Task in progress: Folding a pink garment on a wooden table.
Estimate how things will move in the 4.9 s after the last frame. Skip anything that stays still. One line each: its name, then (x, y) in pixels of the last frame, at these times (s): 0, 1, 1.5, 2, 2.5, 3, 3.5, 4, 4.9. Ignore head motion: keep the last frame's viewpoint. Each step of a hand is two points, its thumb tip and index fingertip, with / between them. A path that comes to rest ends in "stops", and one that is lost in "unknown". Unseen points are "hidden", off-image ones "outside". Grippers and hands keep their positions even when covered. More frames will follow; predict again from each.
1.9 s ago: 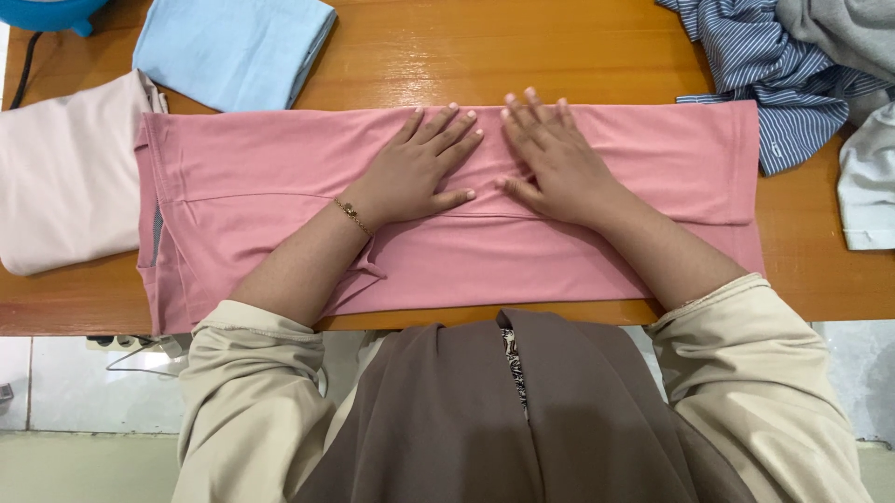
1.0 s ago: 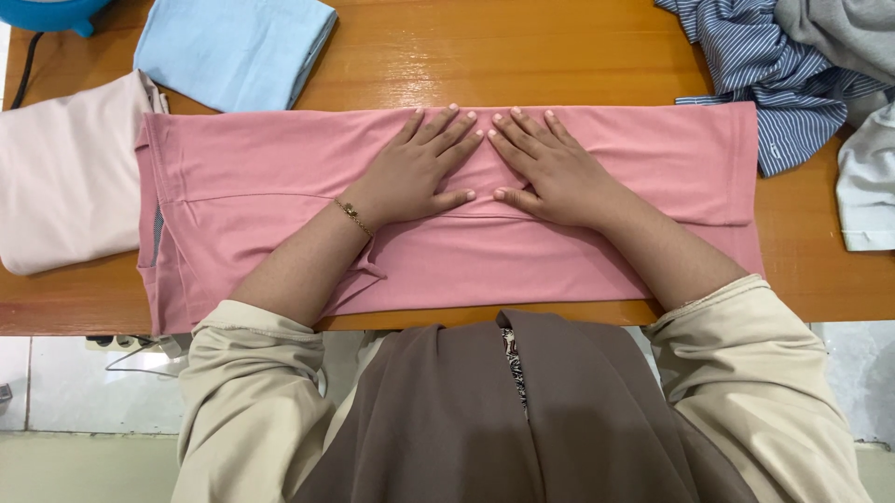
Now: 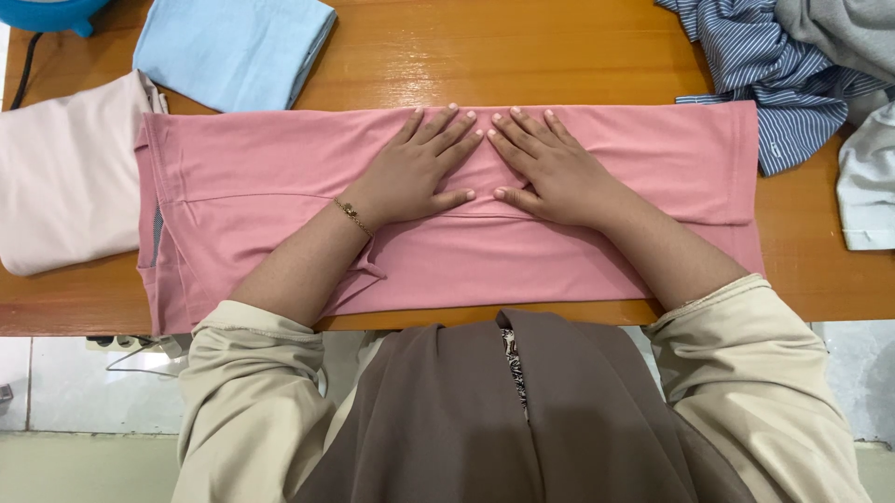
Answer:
right hand: (496, 194)/(492, 129) (495, 194)/(491, 130) (512, 151)/(538, 90) (509, 168)/(519, 102) (498, 184)/(506, 108) (494, 194)/(498, 106) (502, 170)/(523, 97) (490, 196)/(483, 133) (493, 213)/(495, 119)

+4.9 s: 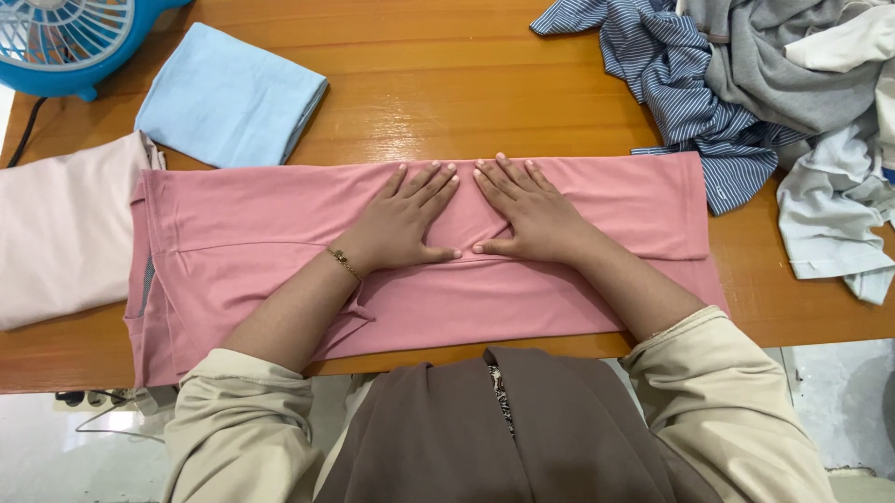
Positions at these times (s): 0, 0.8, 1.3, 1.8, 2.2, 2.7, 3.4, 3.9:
right hand: (477, 255)/(477, 170) (485, 250)/(477, 174) (485, 249)/(488, 164) (505, 200)/(502, 154) (485, 221)/(490, 161) (480, 225)/(471, 172) (483, 228)/(477, 170) (491, 198)/(505, 136)

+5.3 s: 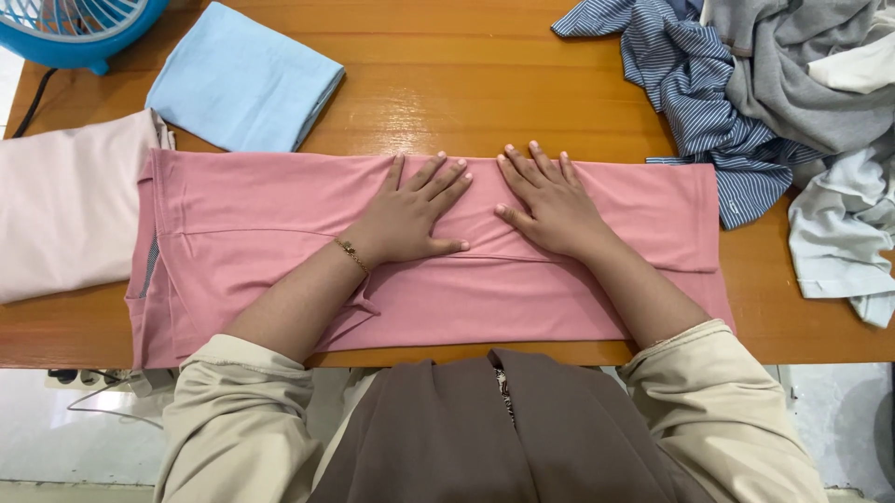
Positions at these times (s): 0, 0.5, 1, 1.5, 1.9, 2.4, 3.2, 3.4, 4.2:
right hand: (496, 210)/(501, 157) (492, 220)/(494, 163) (507, 208)/(526, 153) (499, 221)/(505, 162) (491, 228)/(494, 169) (524, 178)/(561, 116) (531, 180)/(567, 128) (509, 197)/(527, 131) (512, 194)/(530, 136)

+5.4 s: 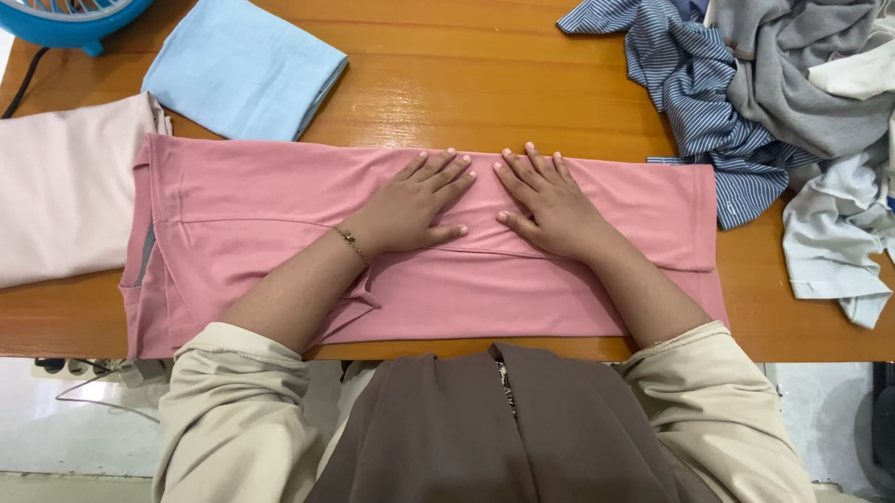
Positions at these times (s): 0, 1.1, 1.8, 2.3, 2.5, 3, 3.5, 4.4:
left hand: (465, 231)/(473, 171) (465, 231)/(473, 170) (468, 227)/(474, 166) (468, 228)/(476, 166) (468, 228)/(476, 165) (468, 229)/(475, 167) (319, 198)/(290, 143) (274, 371)/(242, 361)
right hand: (499, 217)/(496, 163) (500, 219)/(497, 164) (503, 214)/(499, 159) (502, 216)/(500, 158) (502, 215)/(499, 159) (593, 178)/(599, 131) (567, 229)/(575, 172) (377, 311)/(360, 304)

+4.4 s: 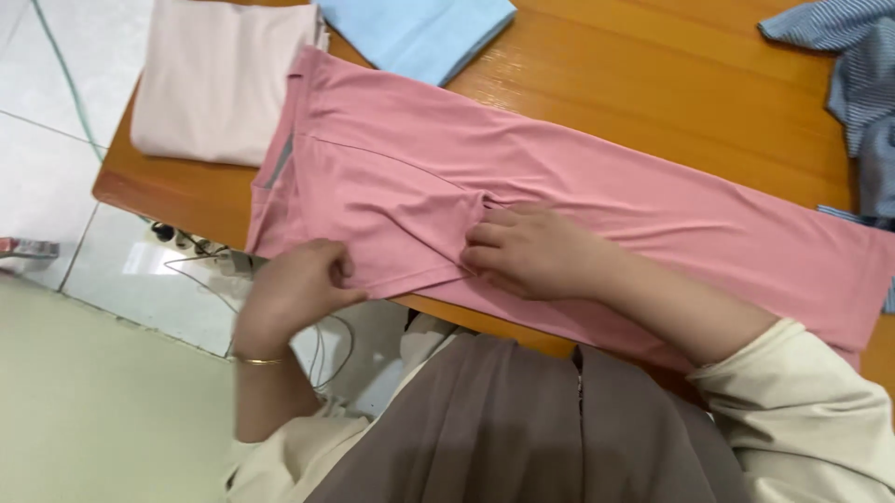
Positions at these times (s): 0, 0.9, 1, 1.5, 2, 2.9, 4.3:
left hand: (369, 301)/(342, 284) (303, 195)/(298, 183) (301, 120)/(300, 113) (344, 61)/(338, 66) (356, 75)/(347, 55) (360, 76)/(347, 47) (349, 66)/(346, 44)
right hand: (481, 274)/(467, 262) (465, 180)/(470, 196) (473, 142)/(483, 170) (475, 152)/(489, 91) (481, 159)/(488, 98) (451, 193)/(448, 145) (454, 186)/(470, 125)

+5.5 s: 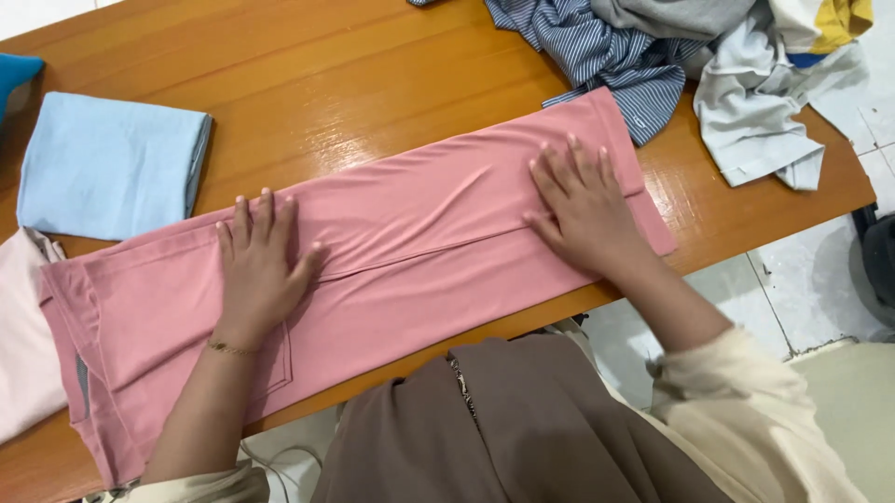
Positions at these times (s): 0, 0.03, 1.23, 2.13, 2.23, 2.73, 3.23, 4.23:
pink shirt: (372, 272) (372, 272) (326, 200) (405, 106) (401, 107) (397, 111) (413, 168) (428, 142)
left hand: (314, 247)/(288, 196) (304, 245)/(278, 196) (248, 356)/(234, 336) (275, 315)/(269, 281) (257, 289)/(257, 255) (281, 264)/(280, 242) (307, 364)/(317, 341) (332, 223)/(289, 171)

